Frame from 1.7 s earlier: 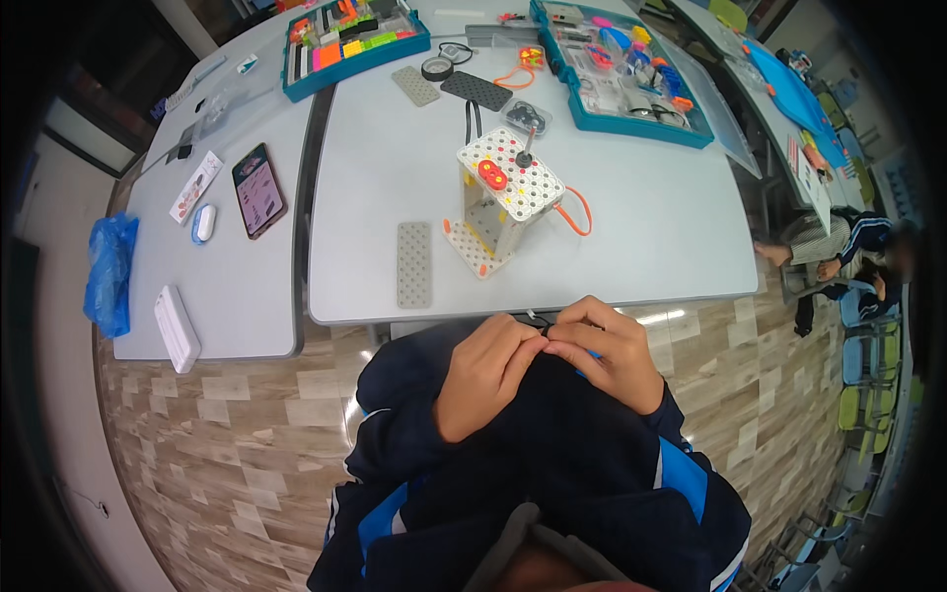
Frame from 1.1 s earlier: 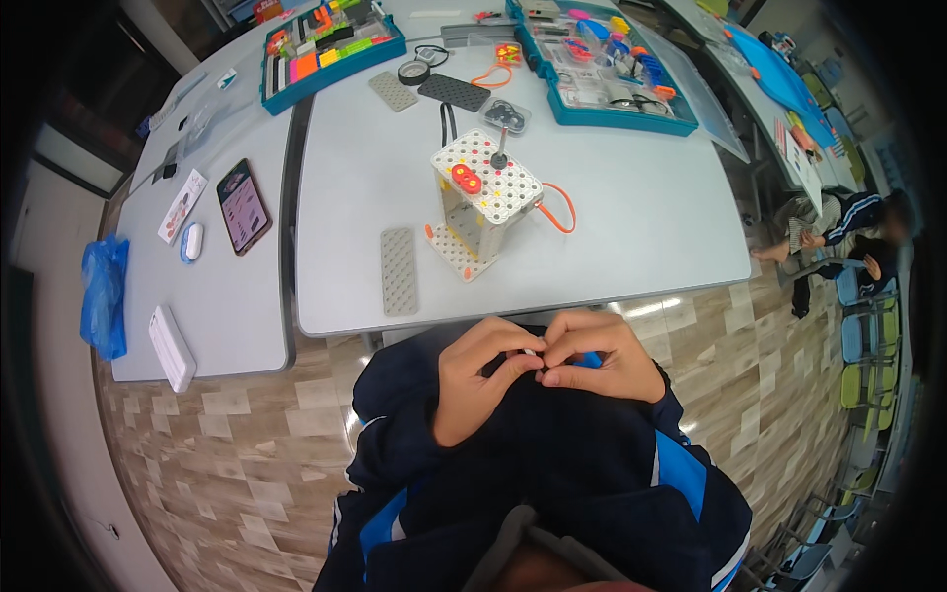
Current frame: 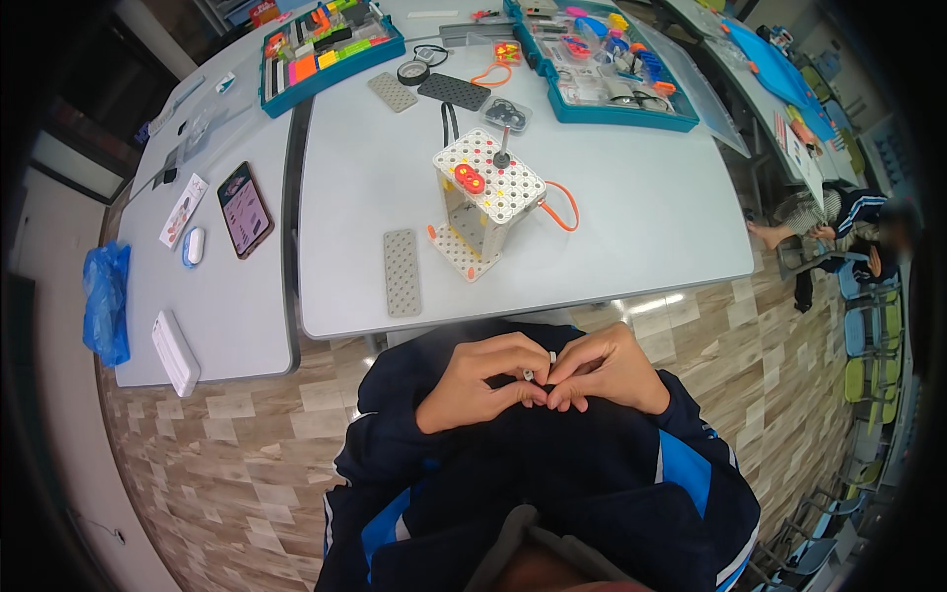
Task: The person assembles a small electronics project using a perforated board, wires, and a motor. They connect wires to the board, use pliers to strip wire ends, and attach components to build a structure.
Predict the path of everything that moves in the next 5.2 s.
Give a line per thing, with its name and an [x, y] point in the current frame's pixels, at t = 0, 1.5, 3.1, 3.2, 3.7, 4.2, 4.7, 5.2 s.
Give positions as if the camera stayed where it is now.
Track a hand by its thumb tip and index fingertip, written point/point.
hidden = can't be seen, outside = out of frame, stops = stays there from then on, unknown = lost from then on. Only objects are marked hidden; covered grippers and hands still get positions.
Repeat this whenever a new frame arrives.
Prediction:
small clear plastic box of cables: [506, 114] [507, 115] [586, 264] [593, 248] [597, 242] [587, 235] [594, 239] [596, 237]
short black wire with white connectors: [539, 371] [546, 260] [562, 265] [563, 256] [564, 241] [565, 224] [556, 221] [564, 234]
left hand: [543, 395]/[545, 377] [541, 274]/[536, 267] [583, 277]/[567, 235] [583, 273]/[566, 229] [596, 235]/[606, 204] [563, 264]/[573, 234] [536, 259]/[544, 225] [559, 244]/[564, 233]
right hand: [549, 399]/[548, 388] [504, 130]/[506, 100] [605, 252]/[603, 241] [613, 214]/[607, 207] [609, 201]/[604, 199] [609, 208]/[607, 198] [611, 218]/[612, 205] [602, 230]/[606, 210]

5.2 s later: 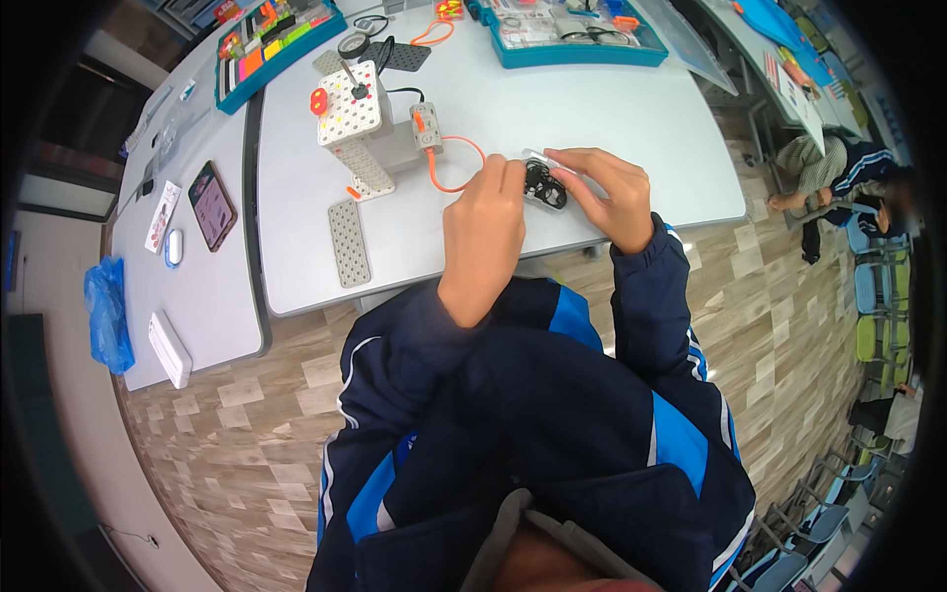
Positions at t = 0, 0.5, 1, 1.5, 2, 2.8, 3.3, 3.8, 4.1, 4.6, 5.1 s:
small clear plastic box of cables: [543, 182] [539, 185] [541, 186] [536, 183] [536, 196] [533, 208] [529, 210] [529, 219] [523, 216] [523, 213] [524, 235]
short black wire with white connectors: [514, 183] [524, 197] [533, 210] [532, 194] [529, 206] [523, 224] [522, 224] hidden hidden hidden hidden
left hand: [510, 194]/[513, 182] [522, 201]/[527, 180] [533, 224]/[525, 202] [517, 202]/[522, 186] [521, 209]/[511, 203] [520, 237]/[513, 198] [519, 238]/[516, 210] [521, 247]/[513, 226] [523, 245]/[515, 225] [517, 230]/[509, 209] [514, 235]/[517, 207]
right hand: [556, 174]/[556, 152] [557, 188]/[553, 166] [549, 205]/[554, 184] [550, 204]/[558, 186] [560, 218]/[554, 200] [555, 230]/[553, 218] [556, 232]/[551, 221] [553, 242]/[550, 233] [545, 242]/[551, 233] [542, 237]/[531, 217] [538, 233]/[531, 208]

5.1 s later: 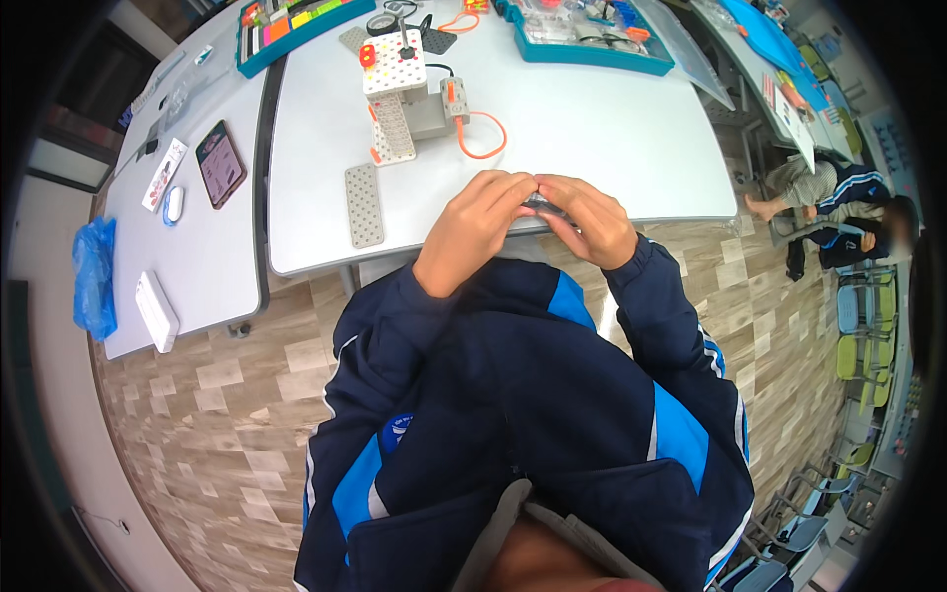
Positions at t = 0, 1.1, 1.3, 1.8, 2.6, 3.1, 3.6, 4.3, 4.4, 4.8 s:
white perforated board tower assembly: [395, 90] [391, 90] [399, 96] [420, 100] [417, 100] [386, 106] [384, 107] [370, 105] [370, 105] [366, 113]
small clear plastic box of cables: [542, 204] [559, 84] stops
gray switch block with orange lever: [454, 99] [442, 117] [445, 120] [459, 136] [504, 86] [513, 95] [478, 120] [478, 120] [478, 120] [461, 170]
small red oval connector piece: [367, 56] [363, 53] [369, 61] [392, 60] [388, 61] [354, 71] [354, 71] [343, 64] [342, 65] [339, 73]
small black gear: [407, 53] [398, 61] [408, 69] [431, 73] [427, 71] [393, 77] [392, 77] [366, 83] [366, 83] [364, 96]
left hand: [526, 211]/[532, 183] [420, 147]/[381, 96] [426, 155]/[400, 98] [443, 145]/[430, 103] [443, 143]/[430, 106] [419, 146]/[395, 120] [411, 142]/[393, 123] [385, 126]/[383, 113] [387, 125]/[384, 113] [409, 139]/[347, 73]
right hand: [547, 212]/[545, 184] [422, 146]/[440, 94] [445, 158]/[441, 103] [472, 162]/[456, 115] [517, 104]/[507, 69] [510, 123]/[519, 79] [486, 153]/[474, 135] [447, 158]/[449, 150] [457, 127]/[456, 106] [419, 101]/[414, 80]

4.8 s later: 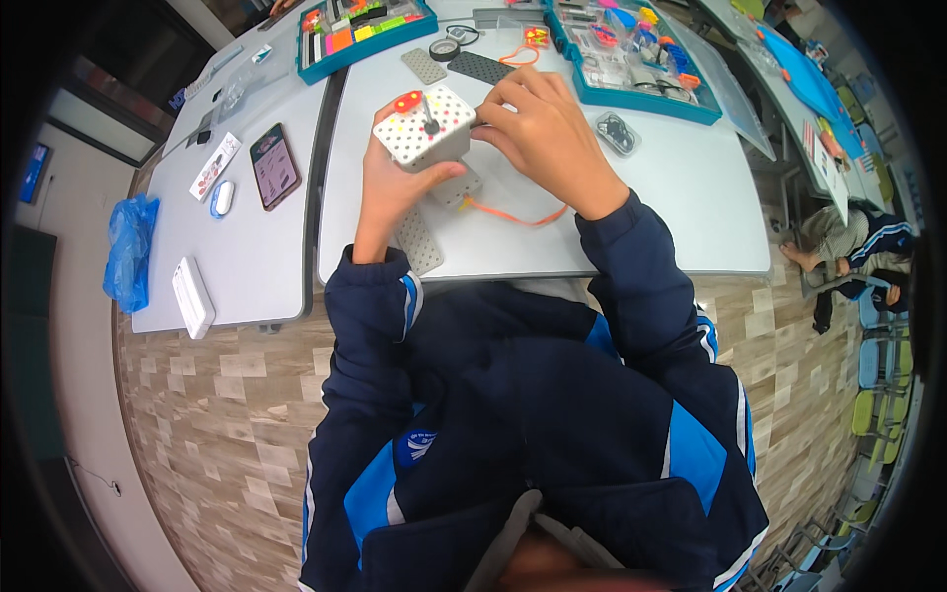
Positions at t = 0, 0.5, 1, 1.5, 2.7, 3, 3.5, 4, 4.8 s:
white perforated board tower assembly: [429, 142] [424, 138] [422, 133] [446, 123] [459, 136] [458, 138] [452, 144] [459, 146] [477, 149]
gray switch block with orange lever: [521, 221] [500, 263] [508, 254] [554, 145] stops
small red oval connector piece: [407, 101] [431, 93] [420, 83] [426, 80] [441, 99] [437, 102] [427, 113] [435, 116] [461, 124]
small black gear: [431, 127] [414, 123] [409, 114] [449, 102] [632, 51] [642, 51] [716, 90] [698, 78] hidden
left hand: [467, 172]/[410, 97] [442, 158]/[437, 107] [444, 148]/[434, 104] [458, 120]/[423, 103] [462, 147]/[436, 122] [457, 150]/[435, 124] [452, 160]/[441, 131] [456, 164]/[443, 140] [480, 175]/[456, 151]
right hand: [480, 136]/[478, 115] [457, 160]/[456, 181] [517, 147]/[492, 180] [510, 147]/[511, 115] [640, 56]/[625, 48] [651, 58]/[640, 47] [723, 89]/[709, 81] [708, 78]/[695, 71] outside

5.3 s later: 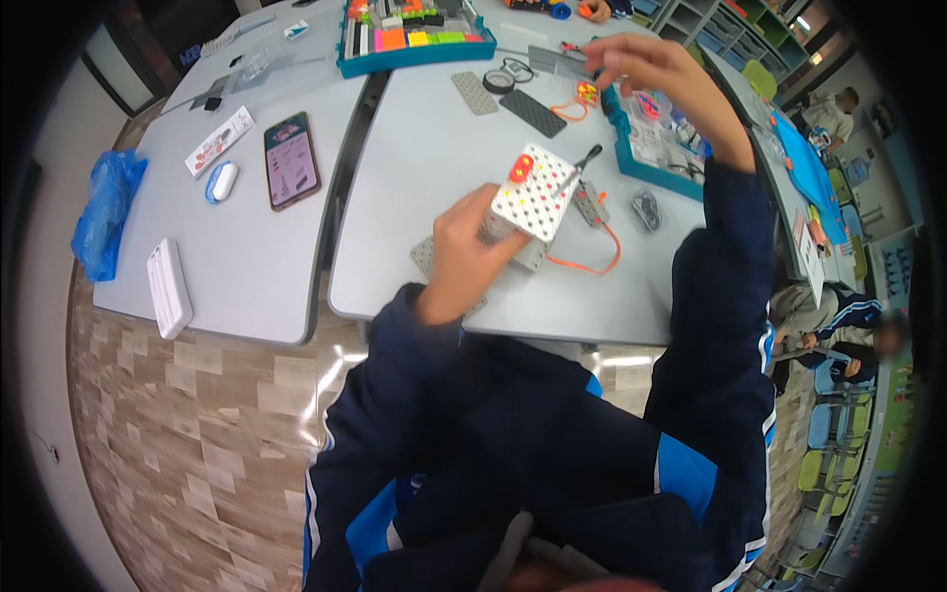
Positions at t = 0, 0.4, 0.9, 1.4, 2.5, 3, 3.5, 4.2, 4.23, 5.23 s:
white perforated board tower assembly: [531, 203] [524, 200] [516, 201] [517, 205] [517, 201] [491, 189] [510, 194] [505, 216] [505, 215] [533, 206]
small red oval connector piece: [521, 169] [510, 164] [504, 161] [506, 165] [504, 160] [467, 141] [493, 148] [503, 179] [502, 177] [611, 97]
left hand: [522, 228]/[510, 193] [524, 222]/[513, 194] [503, 218]/[494, 187] [504, 217]/[495, 196] [502, 209]/[503, 195] [448, 186]/[479, 171] [481, 193]/[498, 183] [492, 215]/[504, 190] [491, 215]/[503, 190] [514, 208]/[527, 203]
right hand: [617, 78]/[594, 55] [548, 233]/[571, 165] [505, 225]/[545, 179] [514, 225]/[543, 190] [539, 216]/[550, 147] [489, 221]/[530, 167] [518, 232]/[546, 175] [520, 190]/[500, 176] [518, 186]/[499, 175] [599, 99]/[571, 96]

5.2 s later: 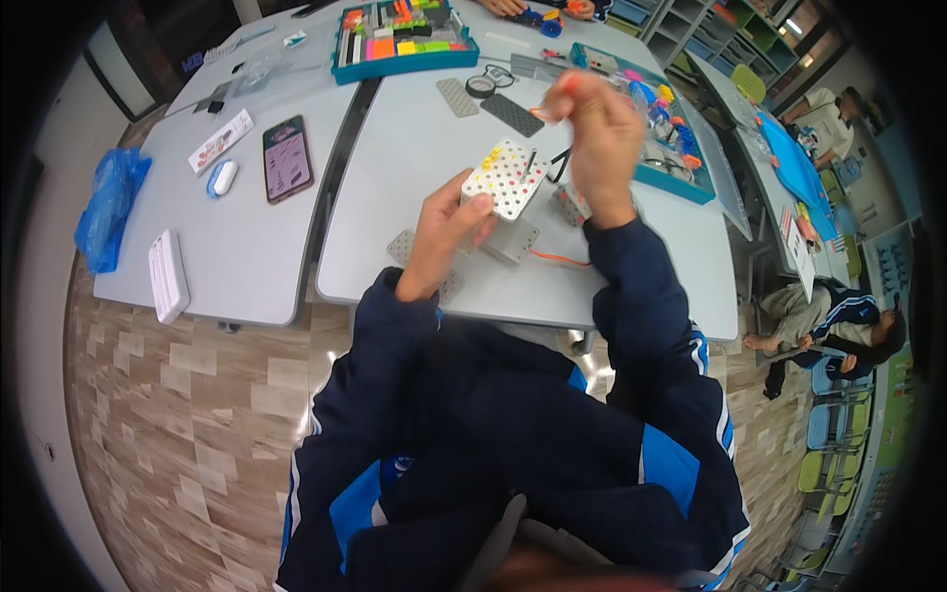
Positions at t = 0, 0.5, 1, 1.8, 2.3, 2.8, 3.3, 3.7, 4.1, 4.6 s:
white perforated board tower assembly: [505, 192] [501, 191] [494, 192] [479, 192] [475, 195] [474, 194] [474, 195] [470, 196] [483, 198] [494, 207]
small red oval connector piece: [570, 87] [537, 112] [561, 112] hidden hidden [600, 146] [665, 148] [713, 162] [665, 126] hidden
left hand: [485, 193]/[501, 191] [482, 190]/[498, 188] [478, 197]/[488, 196] [461, 198]/[468, 197] [453, 199]/[461, 193] [450, 204]/[458, 190] [450, 207]/[458, 193] [448, 205]/[456, 192] [469, 209]/[469, 208] [489, 232]/[471, 222]
right hand: [558, 89]/[535, 90] [548, 96]/[515, 98] [574, 107]/[551, 94] [611, 138]/[606, 129] [540, 162]/[545, 154] [608, 138]/[598, 133] [670, 144]/[664, 140] [715, 164]/[713, 156] [669, 131]/[664, 124] [478, 46]/[485, 50]

